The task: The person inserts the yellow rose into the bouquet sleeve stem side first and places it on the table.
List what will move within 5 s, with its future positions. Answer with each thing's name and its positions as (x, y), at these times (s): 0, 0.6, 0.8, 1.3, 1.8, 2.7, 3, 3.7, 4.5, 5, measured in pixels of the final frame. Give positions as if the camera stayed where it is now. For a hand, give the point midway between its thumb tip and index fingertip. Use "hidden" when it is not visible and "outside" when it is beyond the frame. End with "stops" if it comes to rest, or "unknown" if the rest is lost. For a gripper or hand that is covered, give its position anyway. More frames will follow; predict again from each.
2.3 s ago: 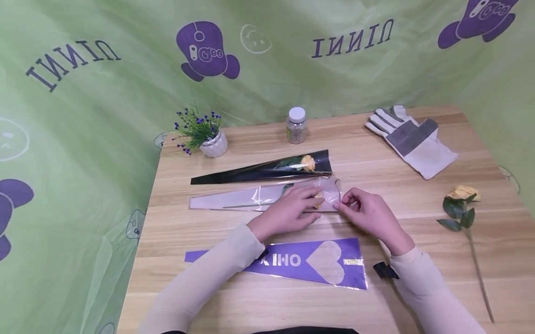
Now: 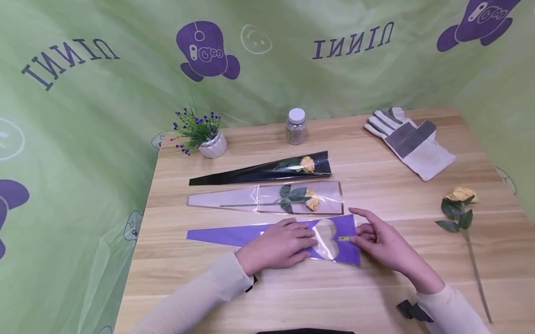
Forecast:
yellow rose with stem: (465, 228) (465, 228) (465, 228) (465, 228) (465, 228) (465, 228) (465, 228) (457, 224) (444, 214) (444, 219)
left hand: (315, 251) (330, 257) (331, 256) (336, 256) (339, 255) (339, 235) stops
right hand: (350, 227) (354, 234) (353, 234) (353, 235) (349, 239) (371, 225) unknown

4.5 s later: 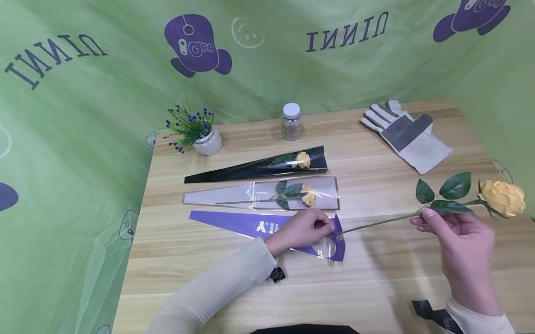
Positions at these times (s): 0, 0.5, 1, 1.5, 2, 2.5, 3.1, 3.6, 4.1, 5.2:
yellow rose with stem: (439, 210) (438, 214) (441, 222) (413, 212) (399, 213) (389, 217) (376, 219) (363, 223) (350, 227) (343, 227)
left hand: (335, 231) (337, 230) (336, 227) (337, 230) (336, 226) (336, 225) (334, 225) (336, 223) stops
right hand: (429, 211) (427, 215) (425, 221) (415, 216) (402, 215) (395, 219) (393, 219) (385, 223) (369, 228) (370, 229)

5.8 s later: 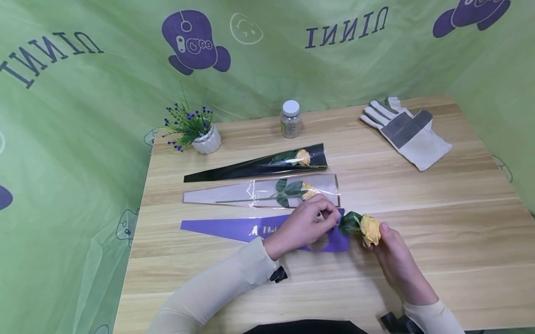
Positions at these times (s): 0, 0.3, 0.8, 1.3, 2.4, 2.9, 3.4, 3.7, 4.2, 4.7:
purple bouquet sleeve: (273, 228) (272, 228) (273, 229) (273, 229) (276, 227) (275, 217) (273, 214) (272, 213) (272, 208) (273, 207)
yellow rose with stem: (343, 225) (341, 224) (341, 226) (345, 228) (343, 228) (342, 232) (342, 231) (338, 230) (334, 226) (326, 224)
right hand: (374, 226) (371, 226) (372, 227) (381, 228) (366, 229) (358, 235) (355, 233) (348, 232) (349, 231) (342, 235)

